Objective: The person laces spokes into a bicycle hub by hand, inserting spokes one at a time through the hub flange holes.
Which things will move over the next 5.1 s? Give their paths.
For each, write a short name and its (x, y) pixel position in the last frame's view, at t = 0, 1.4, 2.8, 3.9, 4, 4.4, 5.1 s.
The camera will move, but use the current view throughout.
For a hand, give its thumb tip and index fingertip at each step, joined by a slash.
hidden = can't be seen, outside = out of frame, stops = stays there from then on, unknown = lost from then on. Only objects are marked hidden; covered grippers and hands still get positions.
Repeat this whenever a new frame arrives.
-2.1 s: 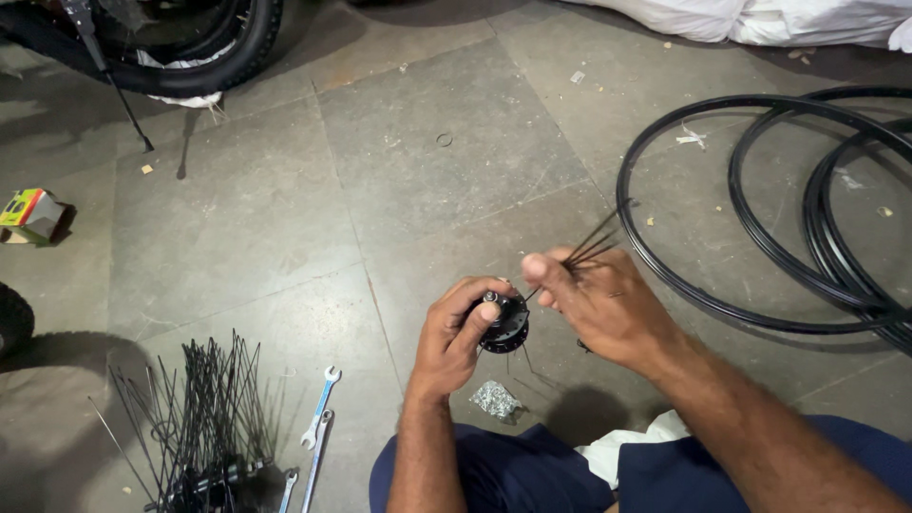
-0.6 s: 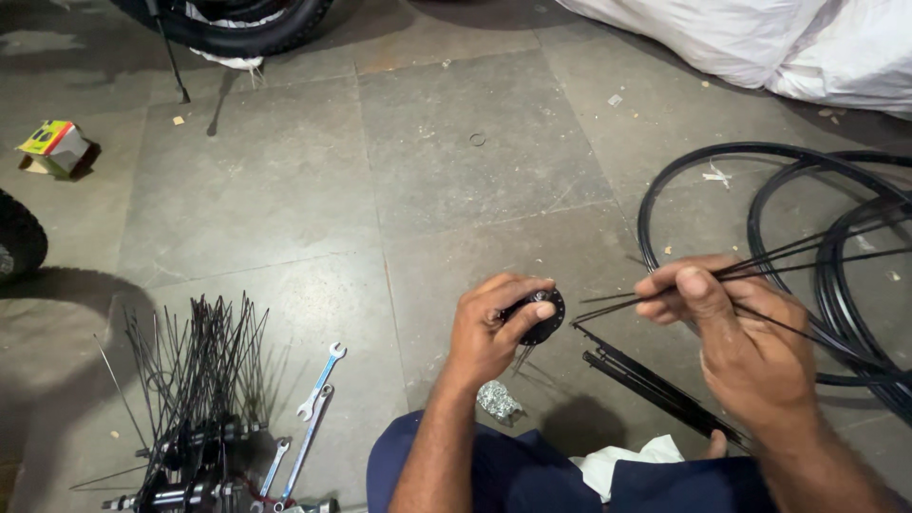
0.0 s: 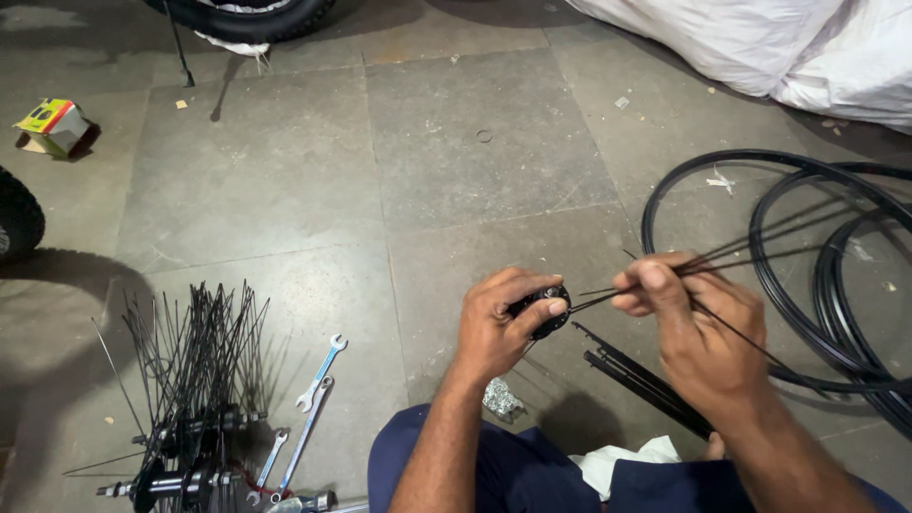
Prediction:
black bicycle hub: (537, 312) (542, 314) (539, 308) (546, 311) (546, 312) (545, 311) (555, 316)
small bunch of black spokes: (691, 269) (592, 236) (686, 233) (708, 274) (714, 271) (703, 275) (580, 275)
left hand: (562, 304)/(556, 280) (566, 310)/(558, 284) (556, 296)/(555, 278) (557, 303)/(560, 284) (558, 304)/(561, 285) (555, 304)/(560, 284) (561, 312)/(567, 294)
right hand: (654, 264)/(631, 270) (570, 253)/(601, 267) (655, 218)/(628, 245) (652, 232)/(618, 240) (647, 225)/(615, 251) (627, 235)/(601, 265) (590, 282)/(573, 263)

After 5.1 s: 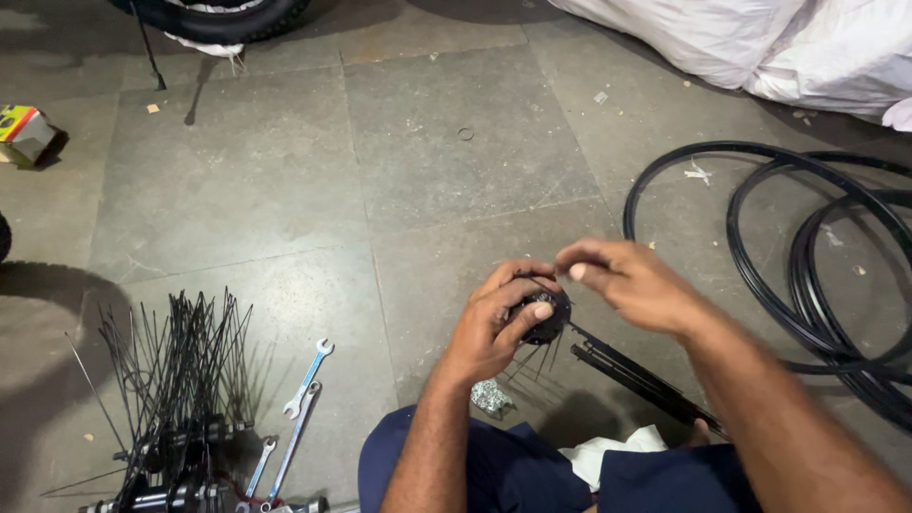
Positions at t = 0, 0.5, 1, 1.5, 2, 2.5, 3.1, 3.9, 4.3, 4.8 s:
black bicycle hub: (542, 312) (539, 307) (535, 296) (525, 302) (523, 298) (529, 305) (533, 310) (535, 313) (538, 314) (538, 321)
small bunch of black spokes: hidden hidden hidden (638, 380) (659, 306) (684, 300) (719, 256) (686, 231) (637, 250) (701, 253)
left hand: (547, 307)/(552, 290) (569, 338)/(542, 265) (553, 327)/(523, 250) (538, 335)/(509, 246) (536, 333)/(509, 240) (537, 336)/(517, 245) (539, 344)/(520, 253) (540, 348)/(525, 253) (542, 350)/(528, 255) (542, 357)/(536, 257)
right hand: (575, 277)/(557, 259) (565, 298)/(556, 279) (588, 294)/(580, 290) (625, 363)/(624, 370) (640, 325)/(640, 320) (655, 305)/(647, 310) (687, 256)/(656, 263) (653, 230)/(621, 250) (605, 258)/(589, 271) (660, 254)/(625, 270)

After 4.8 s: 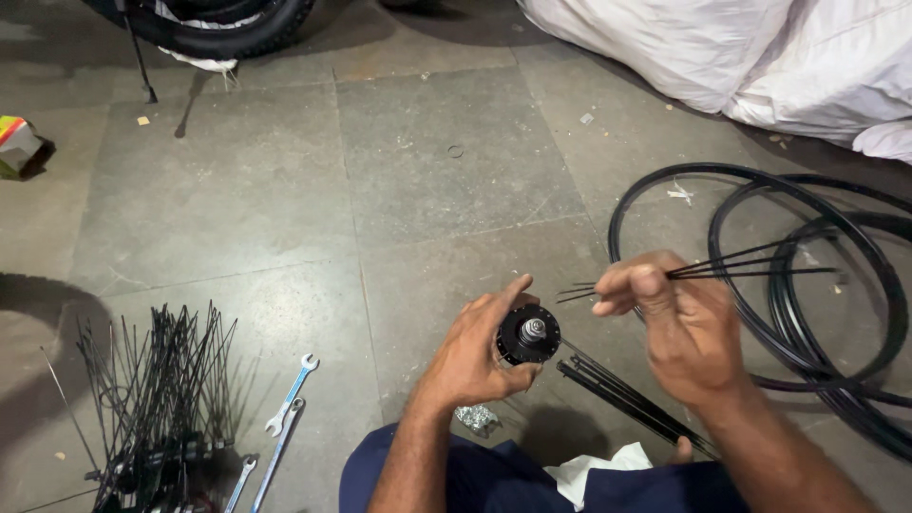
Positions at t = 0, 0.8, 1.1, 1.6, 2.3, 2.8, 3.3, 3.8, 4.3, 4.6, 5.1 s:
black bicycle hub: (527, 336) (531, 335) (531, 340) (530, 328) (518, 328) (516, 321) (509, 320) (521, 330) stops
small bunch of black spokes: (684, 272) (657, 295) (594, 340) (558, 327) (693, 297) (674, 340) (698, 327) (689, 295) (630, 302) (646, 303) (540, 288)
left hand: (531, 373)/(526, 273) (530, 375)/(529, 274) (532, 376)/(533, 277) (549, 370)/(530, 276) (523, 364)/(514, 270) (538, 358)/(506, 273) (529, 348)/(505, 277) (538, 366)/(520, 281) (537, 368)/(515, 278) (536, 366)/(511, 277) (544, 356)/(519, 288)
right hand: (645, 272)/(612, 287) (619, 290)/(594, 282) (551, 346)/(547, 308) (526, 324)/(556, 326) (649, 307)/(629, 303) (618, 339)/(604, 333) (660, 319)/(633, 314) (638, 291)/(611, 296) (589, 297)/(590, 285) (612, 309)/(597, 296) (526, 318)/(539, 305)

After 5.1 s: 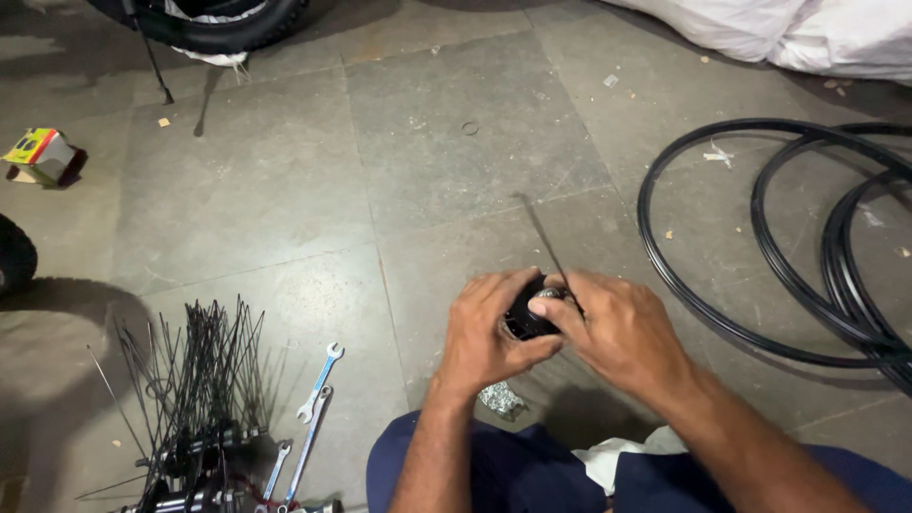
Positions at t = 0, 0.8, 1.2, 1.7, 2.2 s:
black bicycle hub: (536, 311) (533, 320) (533, 313) (527, 306) (514, 304)
small bunch of black spokes: (557, 268) (547, 294) (683, 297) hidden hidden
left hand: (564, 339)/(535, 269) (544, 363)/(544, 285) (544, 354)/(538, 278) (538, 348)/(528, 274) (520, 343)/(514, 269)
right hand: (542, 301)/(557, 286) (535, 315)/(531, 284) (626, 303)/(608, 289) (606, 325)/(606, 291) (645, 365)/(649, 376)

